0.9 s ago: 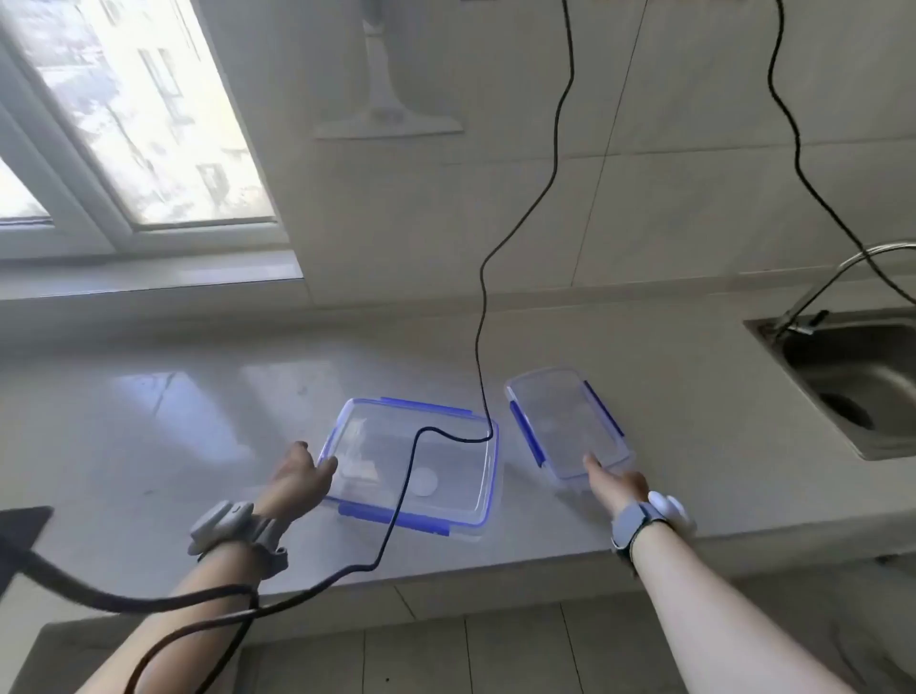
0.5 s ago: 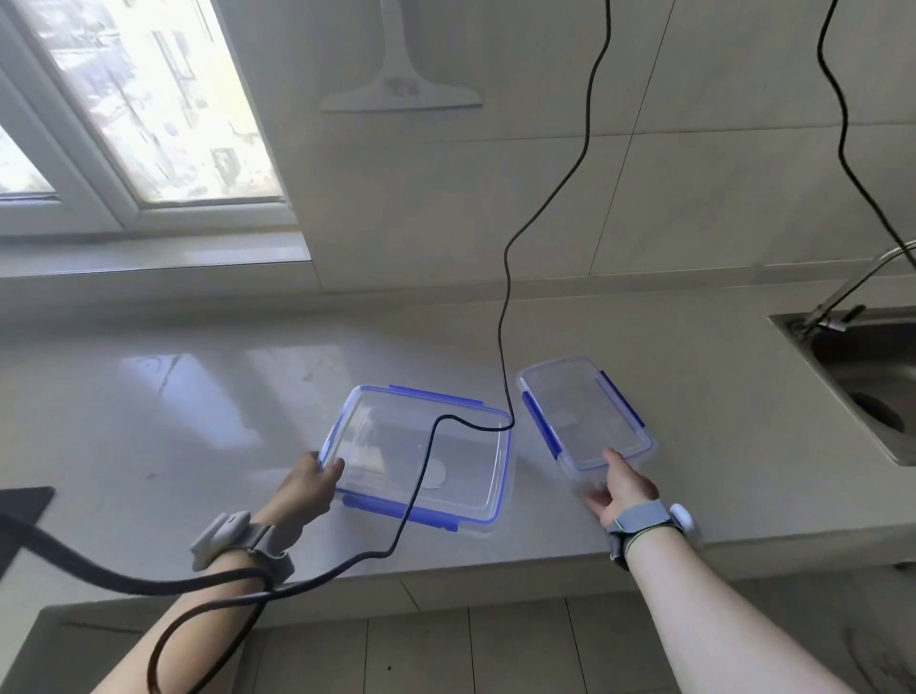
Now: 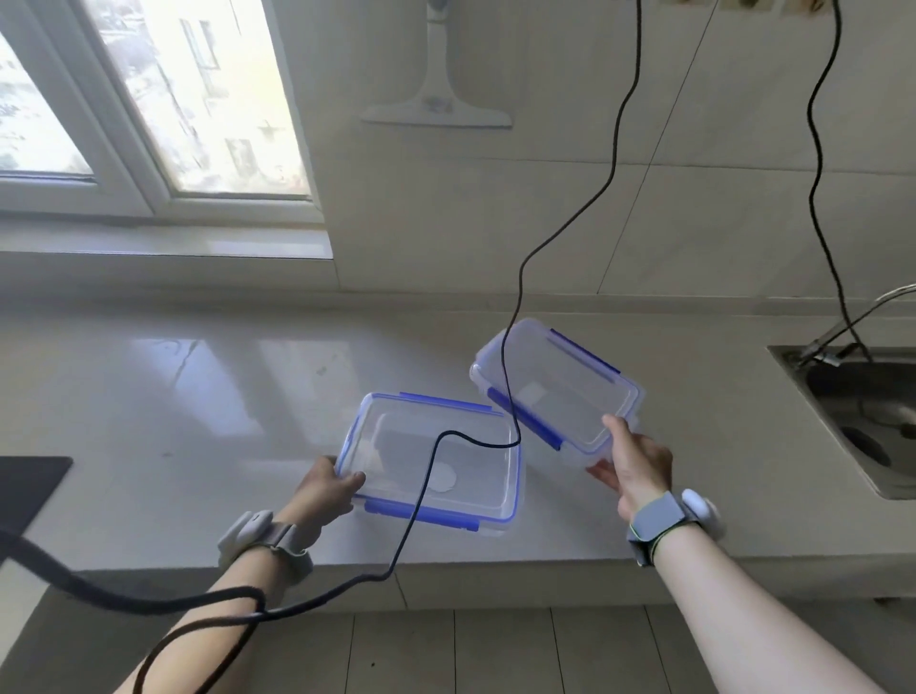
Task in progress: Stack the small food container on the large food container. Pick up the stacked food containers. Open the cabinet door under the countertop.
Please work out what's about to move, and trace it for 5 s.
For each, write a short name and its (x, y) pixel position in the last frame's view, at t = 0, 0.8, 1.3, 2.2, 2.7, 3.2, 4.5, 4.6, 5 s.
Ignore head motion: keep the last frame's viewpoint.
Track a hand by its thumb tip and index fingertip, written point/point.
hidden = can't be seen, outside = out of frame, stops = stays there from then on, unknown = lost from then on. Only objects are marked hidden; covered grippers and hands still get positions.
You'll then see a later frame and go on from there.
small clear food container with blue clips: (557, 391) (456, 429) (456, 445) (427, 669) outside outside outside outside outside
large clear food container with blue clips: (432, 461) (445, 475) (446, 492) outside outside outside outside outside outside
white cabinet door: (501, 585) (501, 585) (501, 585) (501, 585) (501, 585) (506, 591) (571, 683) (586, 684) outside
left hand: (363, 476)/(351, 472) (377, 470)/(372, 479) (376, 490)/(364, 490) outside outside outside outside outside outside
right hand: (600, 419)/(602, 440) (524, 428)/(527, 458) (526, 446)/(517, 457) (546, 659)/(533, 666) (516, 646)/(510, 615) (442, 617)/(442, 559) outside outside outside

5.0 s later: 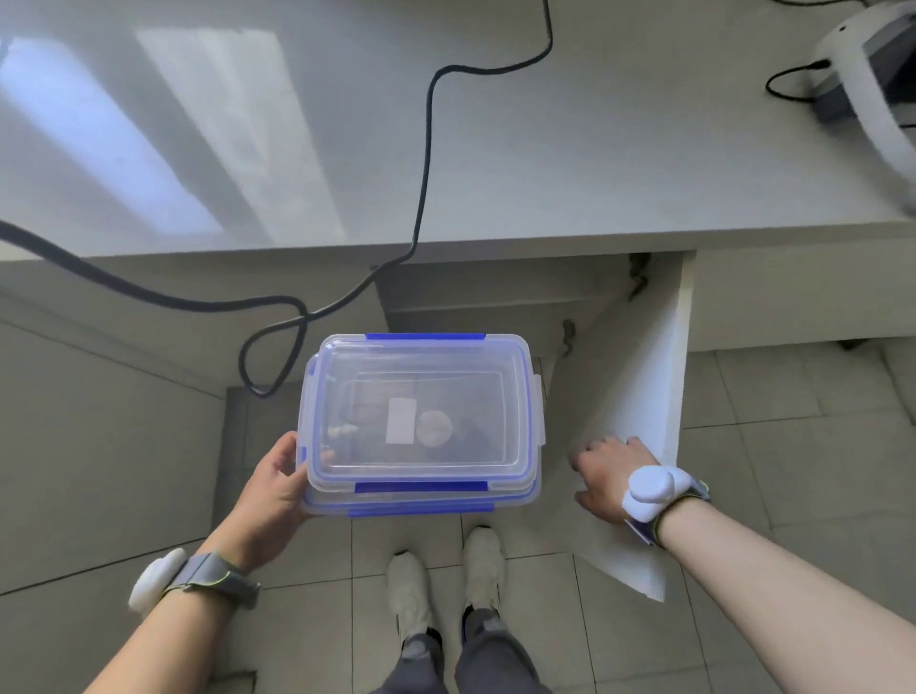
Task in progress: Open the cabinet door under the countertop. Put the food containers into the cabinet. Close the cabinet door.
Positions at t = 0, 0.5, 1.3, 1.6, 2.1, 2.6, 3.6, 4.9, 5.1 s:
small clear food container with blue clips: (422, 411) (473, 373) (499, 280) (497, 268) (494, 256) (494, 255) hidden hidden hidden
large clear food container with blue clips: (421, 438) (473, 398) (497, 311) (497, 291) (495, 277) stops
white cabinet door: (627, 415) (667, 409) (667, 409) (667, 409) (667, 409) (667, 409) (698, 411) (528, 362) (510, 337)
left hand: (340, 452)/(337, 437) (398, 408)/(392, 399) (439, 302)/(427, 298) (446, 276)/(429, 274) (446, 264)/(434, 261) (429, 282)/(430, 281) (555, 450)/(548, 468) (355, 400)/(419, 437) (324, 362)/(388, 388)
right hand: (585, 483)/(587, 471) (585, 373)/(559, 391) (572, 269)/(553, 276) (561, 253)/(547, 258) (557, 242)/(540, 249) (564, 249)/(554, 270) (728, 411)/(749, 392) (520, 356)/(505, 362) (503, 323)/(490, 331)

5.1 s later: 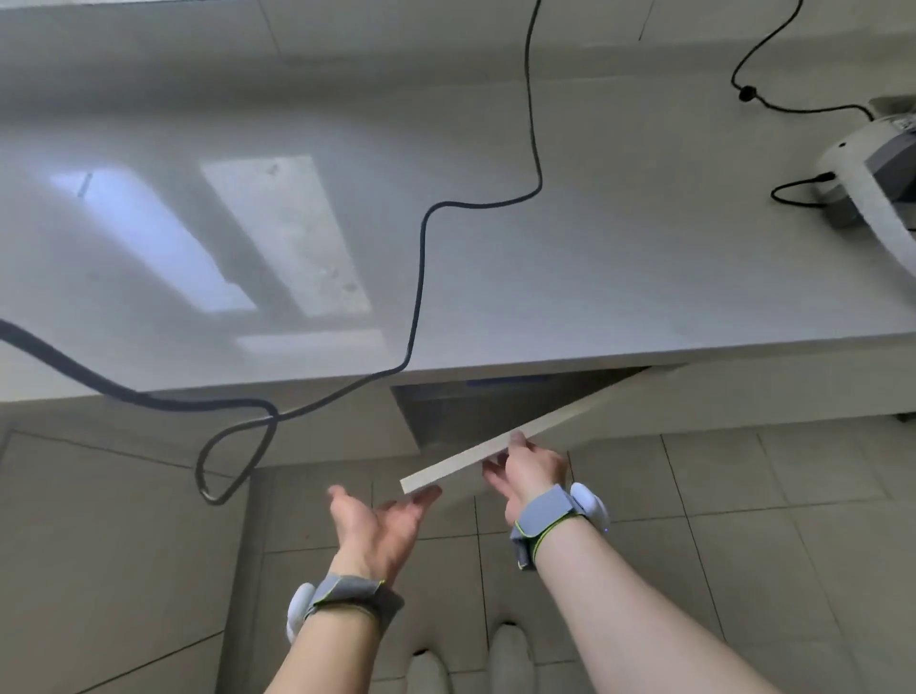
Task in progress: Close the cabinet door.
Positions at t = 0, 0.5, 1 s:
white cabinet door: (527, 446) (506, 418) (521, 428)
left hand: (339, 478)/(404, 497) (339, 408)/(383, 426) (293, 344)/(327, 352)
right hand: (517, 438)/(504, 448) (534, 393)/(499, 404) (517, 343)/(519, 396)

